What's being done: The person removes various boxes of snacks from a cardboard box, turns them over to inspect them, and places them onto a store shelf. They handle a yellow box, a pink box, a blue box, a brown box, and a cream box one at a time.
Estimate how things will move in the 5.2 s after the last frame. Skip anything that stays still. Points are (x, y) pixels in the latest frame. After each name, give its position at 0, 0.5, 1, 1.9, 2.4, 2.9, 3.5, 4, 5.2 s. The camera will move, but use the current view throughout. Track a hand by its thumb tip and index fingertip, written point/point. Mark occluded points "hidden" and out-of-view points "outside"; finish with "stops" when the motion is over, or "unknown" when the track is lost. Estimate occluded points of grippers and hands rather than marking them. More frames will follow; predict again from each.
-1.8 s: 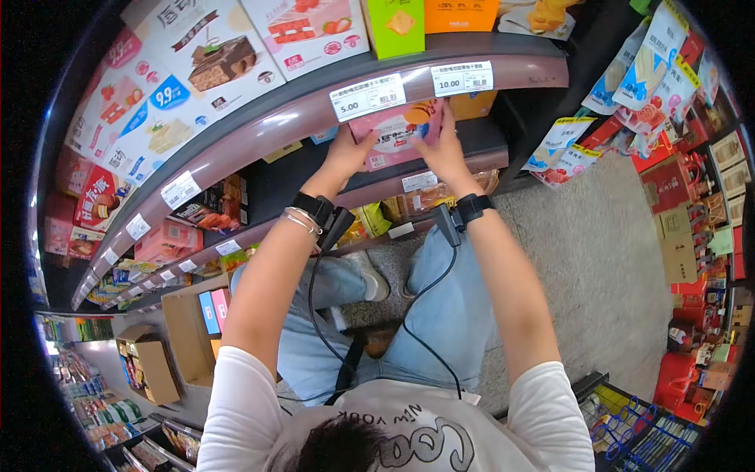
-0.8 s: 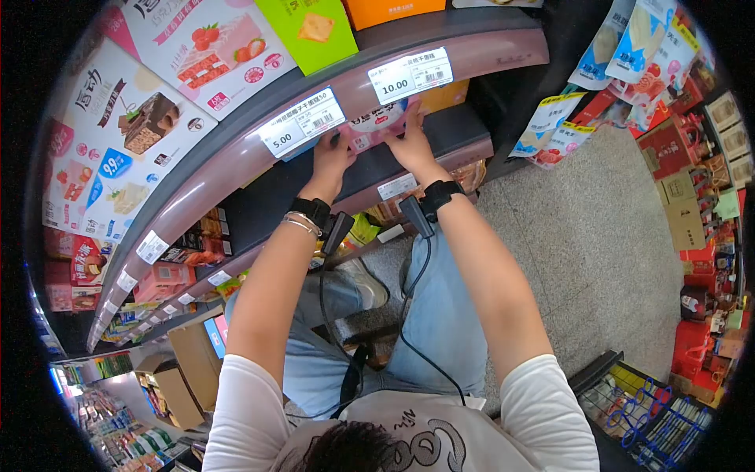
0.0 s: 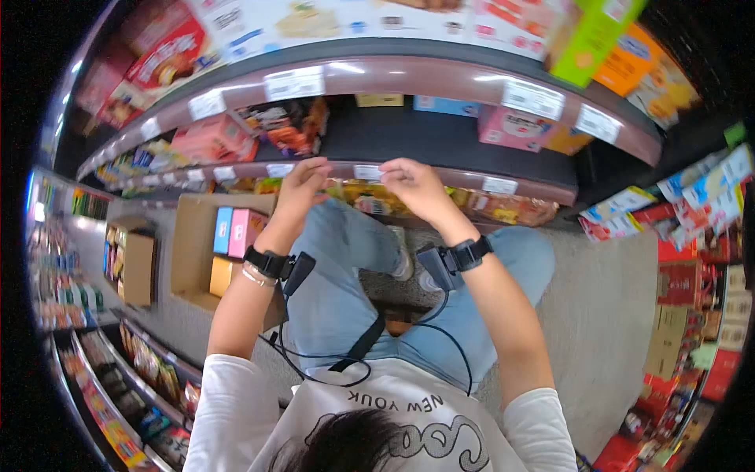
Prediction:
pink dorayaki snack box: (247, 232) (247, 232) (245, 230) (250, 227) (207, 228) (185, 218) (309, 194) (312, 202) (307, 217)
left hand: (322, 172)/(324, 161) (220, 243)/(223, 238) (244, 240)/(238, 242) (255, 243)/(238, 240) (199, 243)/(185, 229) (144, 233)/(114, 200) (264, 222)/(261, 189) (268, 217)/(271, 196) (272, 232)/(275, 205)
right hand: (383, 180)/(381, 170) (231, 233)/(233, 225) (230, 232)/(228, 222) (248, 238)/(253, 226) (238, 226)/(244, 204) (221, 229)/(221, 180) (329, 226)/(342, 183) (337, 226)/(346, 187) (306, 245)/(332, 175)

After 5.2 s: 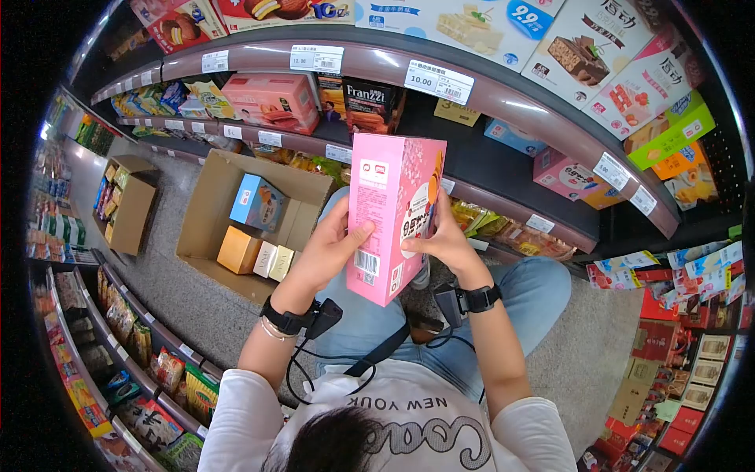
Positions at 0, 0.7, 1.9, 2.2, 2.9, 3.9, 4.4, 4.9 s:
pink dorayaki snack box: (395, 215) (453, 197) (584, 199) (578, 199) (579, 200) (576, 199) (573, 191) (573, 191)
left hand: (373, 224)/(373, 195) (441, 230)/(413, 170) (570, 197)/(567, 160) (566, 193)/(565, 166) (564, 193)/(561, 159) (551, 195)/(545, 166) (340, 197)/(342, 185) (253, 228)/(247, 219)
right hand: (400, 245)/(427, 180) (462, 226)/(497, 195) (598, 212)/(616, 207) (593, 210)/(612, 205) (590, 209)/(613, 204) (589, 213)/(610, 206) (445, 214)/(448, 203) (259, 242)/(264, 228)

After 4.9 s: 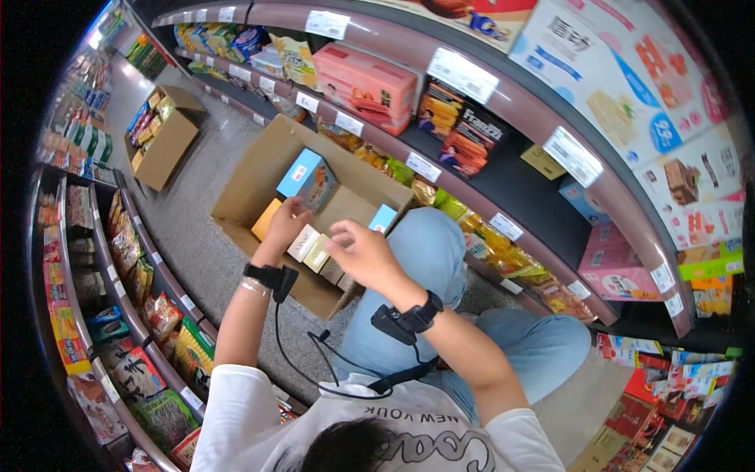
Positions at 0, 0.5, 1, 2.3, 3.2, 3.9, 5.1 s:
blue dorayaki snack box: (307, 179) (309, 176) (309, 177) (314, 182) (449, 220) (476, 220) (528, 239)
left hand: (307, 214)/(302, 201) (300, 190)/(285, 174) (307, 193)/(287, 174) (288, 192)/(249, 125) (409, 260)/(401, 179) (431, 289)/(435, 217) (513, 290)/(519, 219)
right hand: (327, 245)/(334, 230) (303, 229)/(311, 219) (322, 227)/(331, 218) (358, 209)/(385, 171) (502, 283)/(523, 232) (523, 263)/(561, 226) (554, 271)/(584, 246)

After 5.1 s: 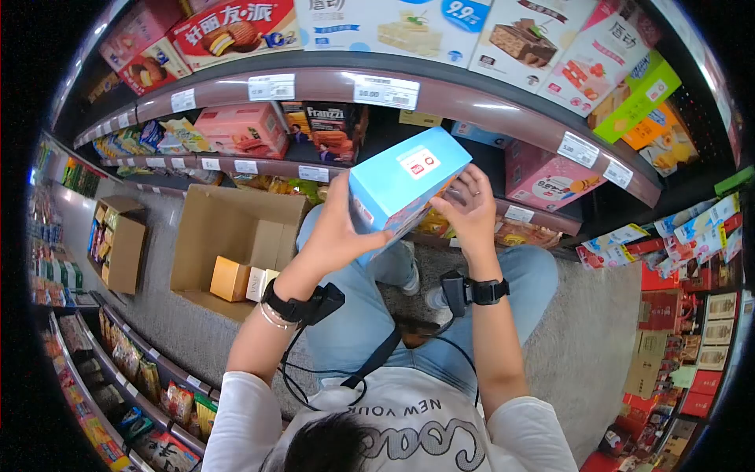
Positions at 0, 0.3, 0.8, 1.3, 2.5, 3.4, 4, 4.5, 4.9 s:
blue dorayaki snack box: (405, 185) (463, 169) (484, 152) (480, 154) (486, 140) stops
blue dorayaki snack box: (276, 253) (276, 253) (276, 253) (276, 253) (276, 253) (276, 253) (276, 253) (255, 225) (244, 221)
left hand: (388, 234)/(364, 171) (440, 183)/(426, 120) (460, 145)/(459, 116) (466, 153)/(449, 123) (437, 158)/(433, 143) (252, 253)/(251, 248) (309, 247)/(304, 235) (310, 252)/(297, 232) (289, 249)/(271, 233)
right hand: (433, 200)/(461, 163) (492, 181)/(520, 163) (511, 164)/(539, 149) (476, 179)/(512, 152) (468, 183)/(477, 166) (233, 251)/(234, 242) (264, 237)/(267, 227) (268, 234)/(276, 223) (267, 229)/(274, 218)

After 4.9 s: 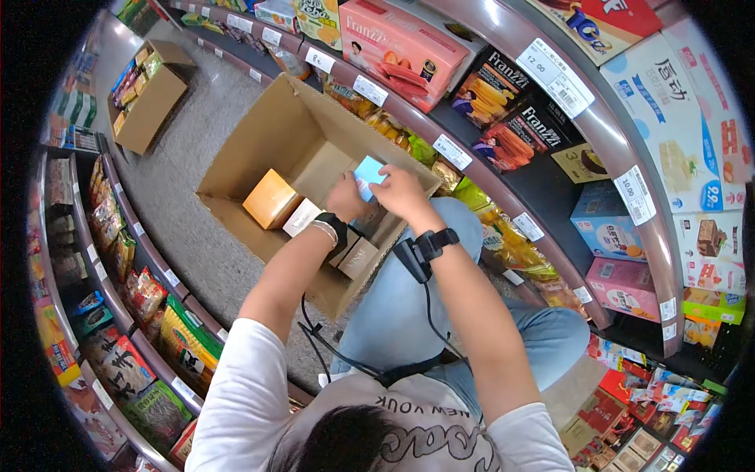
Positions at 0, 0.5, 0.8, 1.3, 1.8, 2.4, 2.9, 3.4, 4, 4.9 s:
blue dorayaki snack box: (369, 179) (359, 197) (500, 345) (596, 327) (586, 289) (596, 302) (594, 293) (618, 297) (633, 294) (618, 276)
left hand: (369, 209)/(354, 177) (325, 180)/(321, 128) (361, 240)/(384, 113) (520, 275)/(498, 172) (517, 261)/(495, 197) (533, 284)/(524, 239) (527, 314)/(532, 241) (595, 299)/(612, 228) (621, 279)/(639, 241) (616, 254)/(620, 222)
right hand: (370, 186)/(381, 174) (388, 179)/(406, 144) (427, 225)/(446, 146) (516, 288)/(544, 238) (523, 276)/(539, 237) (497, 289)/(578, 225) (521, 285)/(574, 238) (589, 292)/(613, 284) (627, 301)/(643, 298) (614, 294)/(637, 291)

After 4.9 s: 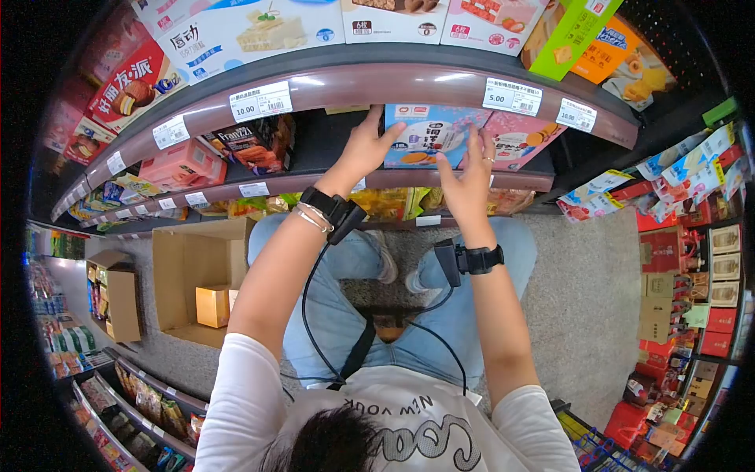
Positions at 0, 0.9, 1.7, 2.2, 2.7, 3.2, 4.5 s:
brown VINA snack box: hidden hidden (263, 305) (266, 305) (270, 306) (273, 306) (207, 276)
left hand: (403, 125)/(387, 98) (258, 214)/(259, 201) (251, 286)/(249, 279) (266, 286)/(265, 283) (267, 285)/(266, 285) (276, 287)/(276, 281) (210, 282)/(204, 267)
right hand: (442, 157)/(473, 126) (303, 205)/(304, 194) (211, 281)/(213, 273) (224, 280)/(228, 271) (223, 274)/(228, 266) (223, 274)/(232, 265) (225, 284)/(220, 256)

